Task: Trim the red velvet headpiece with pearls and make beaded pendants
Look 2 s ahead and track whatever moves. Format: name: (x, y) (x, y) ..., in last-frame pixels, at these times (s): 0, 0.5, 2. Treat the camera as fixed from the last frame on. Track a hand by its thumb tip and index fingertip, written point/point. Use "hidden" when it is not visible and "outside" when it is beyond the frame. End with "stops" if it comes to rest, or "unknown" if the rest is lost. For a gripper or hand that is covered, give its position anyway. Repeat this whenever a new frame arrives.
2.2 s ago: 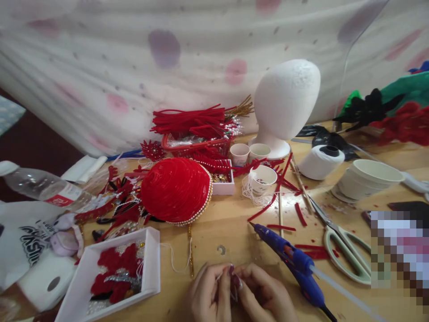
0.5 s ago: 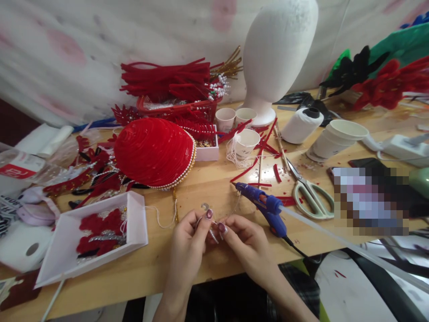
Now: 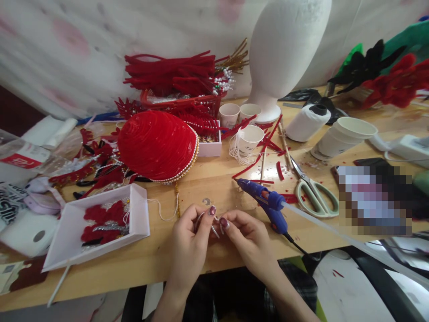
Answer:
right hand: (220, 218)/(217, 229) (220, 221)/(215, 229) (227, 221)/(227, 232)

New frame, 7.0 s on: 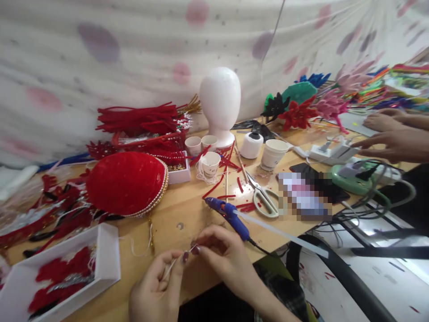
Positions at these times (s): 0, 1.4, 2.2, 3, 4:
white pearl bead string: (189, 251) (187, 261) (188, 265) (191, 265) (196, 265)
left hand: (185, 251)/(181, 260) (179, 256)/(181, 262) (182, 258)/(183, 267) (185, 256)/(183, 264) (195, 265)/(199, 271)
right hand: (191, 250)/(193, 247) (189, 272)/(201, 257) (188, 281)/(202, 258) (192, 288)/(192, 252) (194, 262)/(196, 250)

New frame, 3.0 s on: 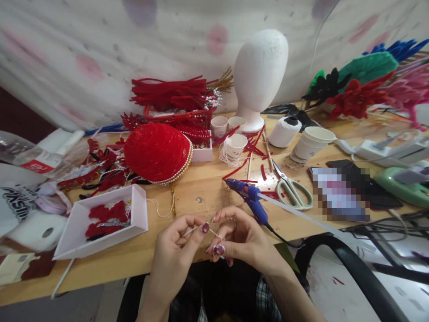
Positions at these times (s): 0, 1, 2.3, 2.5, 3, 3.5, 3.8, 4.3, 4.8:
white pearl bead string: (213, 233) (217, 234) (212, 233) (213, 231) (214, 235) (211, 231) (212, 235) (210, 231) (216, 241)
left hand: (208, 224)/(204, 231) (217, 233)/(219, 240) (208, 231)/(206, 236) (206, 226)/(204, 232) (216, 237)/(217, 241) (203, 228)/(202, 232) (205, 227)/(204, 233) (202, 229)/(200, 235) (223, 238)/(228, 245)
right hand: (214, 251)/(214, 222) (215, 231)/(218, 222) (214, 238)/(218, 224) (215, 244)/(220, 228) (214, 231)/(214, 221) (213, 239)/(218, 225) (218, 243)/(219, 228) (213, 240)/(216, 222) (214, 235)/(214, 223)

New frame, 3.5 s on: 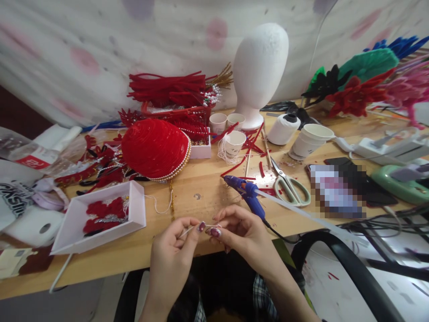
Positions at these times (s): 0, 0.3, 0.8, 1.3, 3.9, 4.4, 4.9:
white pearl bead string: (208, 226) (209, 231) (207, 227) (213, 236) (204, 217) (208, 213) (200, 207)
left hand: (201, 223)/(199, 228) (203, 222)/(202, 228) (199, 225)/(197, 231) (220, 234)/(224, 240) unknown
right hand: (210, 234)/(215, 221) (214, 238)/(216, 224) (210, 235)/(213, 217) (211, 230)/(212, 219) (202, 222)/(201, 217) (204, 222)/(208, 215) (207, 219)/(206, 209)

